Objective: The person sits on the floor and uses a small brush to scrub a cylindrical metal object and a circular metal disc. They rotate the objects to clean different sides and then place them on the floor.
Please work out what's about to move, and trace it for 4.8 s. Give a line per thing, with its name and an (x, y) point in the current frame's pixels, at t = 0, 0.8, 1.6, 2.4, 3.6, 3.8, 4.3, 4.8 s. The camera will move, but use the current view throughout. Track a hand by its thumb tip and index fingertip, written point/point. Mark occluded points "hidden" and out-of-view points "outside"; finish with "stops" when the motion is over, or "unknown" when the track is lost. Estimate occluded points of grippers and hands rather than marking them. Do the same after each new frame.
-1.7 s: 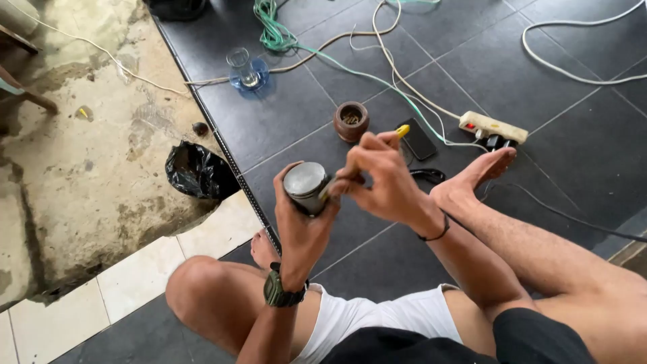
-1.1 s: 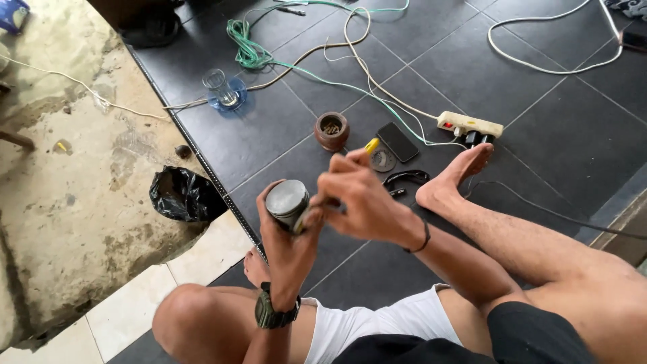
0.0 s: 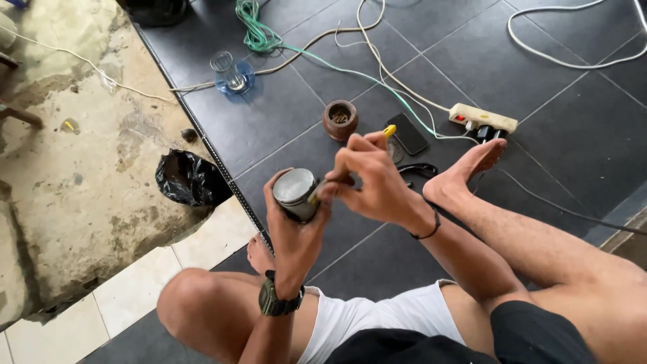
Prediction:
cylindrical metal piston: (296, 192) (297, 192) (300, 187) (308, 184) (307, 185) (313, 189) (320, 201) (314, 207)
small yellow brush: (352, 165) (346, 174) (344, 174) (352, 158) (355, 150) (354, 156) (352, 171) (336, 167)
left hand: (334, 198)/(291, 170) (335, 200)/(292, 169) (336, 195)/(292, 166) (332, 190)/(294, 162) (328, 189)/(290, 160) (333, 200)/(297, 166) (334, 205)/(308, 181) (337, 208)/(311, 184)
right hand: (315, 186)/(337, 182) (311, 192)/(330, 192) (309, 197)/(329, 192) (319, 190)/(339, 174) (324, 170)/(348, 163) (319, 173)/(346, 168) (318, 192)/(346, 202) (302, 195)/(324, 203)

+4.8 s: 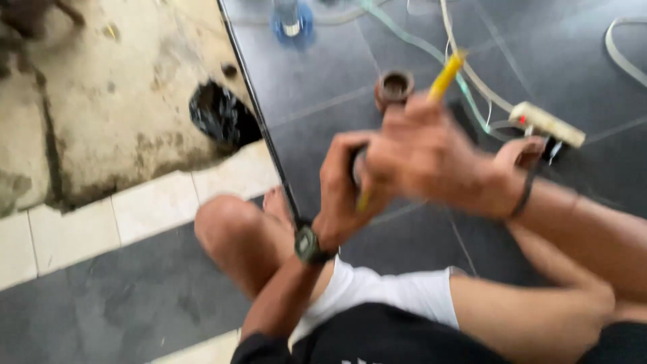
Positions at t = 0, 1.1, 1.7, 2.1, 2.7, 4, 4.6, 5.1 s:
cylindrical metal piston: (360, 165) (398, 115) (380, 117) (378, 115) stops
small yellow brush: (412, 129) (566, 86) (617, 109) (643, 113) outside (511, 93) (438, 129) (447, 132)
circular metal disc: (446, 126) (446, 126) (446, 126) (446, 126) (446, 126) (417, 112) (400, 122) (417, 117)
left hand: (394, 174)/(375, 141) (389, 147)/(363, 115) (377, 134)/(365, 115) (388, 134)/(375, 110) (429, 149)/(417, 123) (393, 104)/(406, 93) (363, 119)/(389, 112) (378, 99)/(408, 95)
right hand: (363, 151)/(387, 167) (563, 83)/(553, 76) (606, 108)/(601, 98) (627, 106)/(625, 98) (642, 99)/outside (496, 90)/(503, 79) (419, 129)/(429, 132) (427, 143)/(436, 138)

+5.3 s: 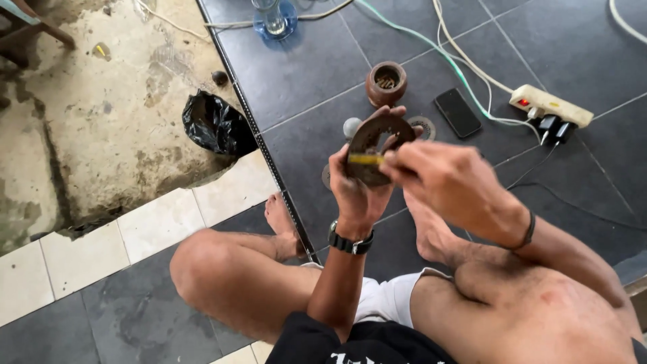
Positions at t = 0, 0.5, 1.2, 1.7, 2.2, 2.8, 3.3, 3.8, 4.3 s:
small yellow brush: (409, 162) (437, 132) (446, 131) (438, 142) (439, 139) (446, 135) (439, 153) (438, 157) (448, 146)
circular metal disc: (380, 150) (390, 155) (399, 157) (396, 158) (396, 165) (396, 166) (381, 155) (367, 153) (363, 154)
left hand: (344, 144)/(381, 105) (358, 142)/(399, 125) (364, 148)/(398, 129) (364, 146)/(410, 125) (334, 143)/(406, 136) (328, 149)/(401, 136) (345, 138)/(389, 113) (327, 143)/(366, 107) (324, 143)/(353, 108)
right hand: (391, 167)/(403, 169) (392, 142)/(409, 149) (394, 143)/(414, 147) (390, 167)/(408, 167) (388, 160)/(404, 160) (394, 149)/(406, 153) (397, 177)/(415, 175) (395, 180)/(414, 179) (399, 162)/(412, 162)

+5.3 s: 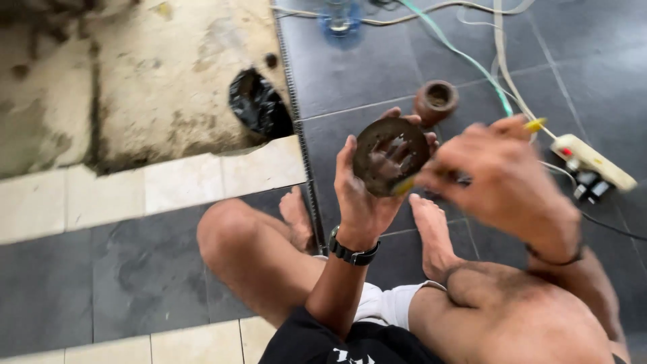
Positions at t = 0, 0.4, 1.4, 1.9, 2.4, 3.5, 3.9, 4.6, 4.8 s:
small yellow brush: (468, 157) (359, 139) (450, 173) (526, 163) (529, 158) (507, 183) (524, 171) (489, 186) (491, 175)
circular metal disc: (391, 157) (275, 185) (363, 179) (412, 166) (417, 171) (421, 183) (421, 183) (420, 187) (433, 175)
left hand: (353, 137)/(395, 109) (229, 177)/(263, 136) (321, 162)/(367, 127) (374, 143)/(424, 119) (381, 148)/(427, 126) (389, 156)/(434, 141) (391, 157)/(436, 143) (398, 158)/(438, 148) (401, 158)/(447, 136)
right hand: (421, 181)/(437, 180) (324, 181)/(342, 173) (399, 204)/(424, 198) (455, 184)/(491, 186) (467, 170)/(491, 172) (459, 197)/(485, 196) (474, 174)/(491, 187) (450, 203)/(467, 187) (462, 181)/(463, 180)

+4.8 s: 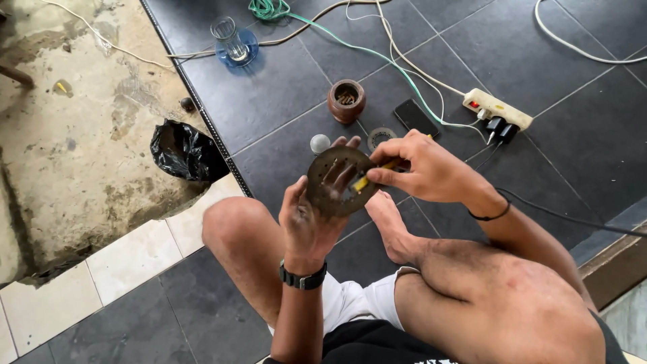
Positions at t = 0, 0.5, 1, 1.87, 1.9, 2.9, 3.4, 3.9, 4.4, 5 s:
small yellow brush: (392, 164) (367, 179) (375, 170) (370, 182) (365, 184) (383, 150) (418, 151) (363, 171) (355, 168) (347, 193)
circular metal disc: (342, 181) (315, 175) (311, 177) (310, 177) (309, 178) (303, 182) (292, 183) stops
left hand: (307, 175)/(341, 142) (272, 190)/(303, 137) (272, 177)/(307, 139) (274, 181)/(302, 142) (274, 181)/(302, 143) (265, 187)/(284, 149) (255, 191)/(272, 153) (260, 188)/(275, 155) (259, 190)/(276, 154) (257, 194)/(274, 155)
right hand: (369, 178)/(373, 176) (343, 193)/(351, 191) (352, 195)/(358, 179) (342, 192)/(359, 185) (338, 202)/(355, 194) (359, 161)/(369, 155) (409, 139)/(415, 127) (345, 178)/(352, 175) (331, 176)/(347, 171) (324, 208)/(343, 198)

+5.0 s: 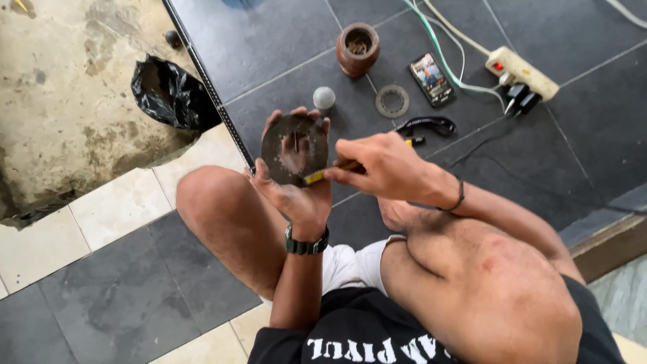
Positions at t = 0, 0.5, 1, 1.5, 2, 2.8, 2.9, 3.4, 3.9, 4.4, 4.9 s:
small yellow brush: (358, 162) (361, 164) (366, 161) (385, 129) (460, 96) (455, 99) (454, 99) (451, 102) (440, 103) stops
left hand: (254, 159)/(275, 113) (252, 160)/(278, 114) (258, 158)/(280, 114) (259, 158)/(280, 115) (251, 162)/(266, 116) stops
right hand: (331, 177)/(352, 167) (335, 178)/(354, 170) (338, 175)/(357, 168) (362, 132)/(378, 130) (460, 98)/(452, 83) (458, 105)/(447, 89) (456, 106)/(446, 91) (448, 101)/(443, 95) (437, 104)/(433, 97) stops

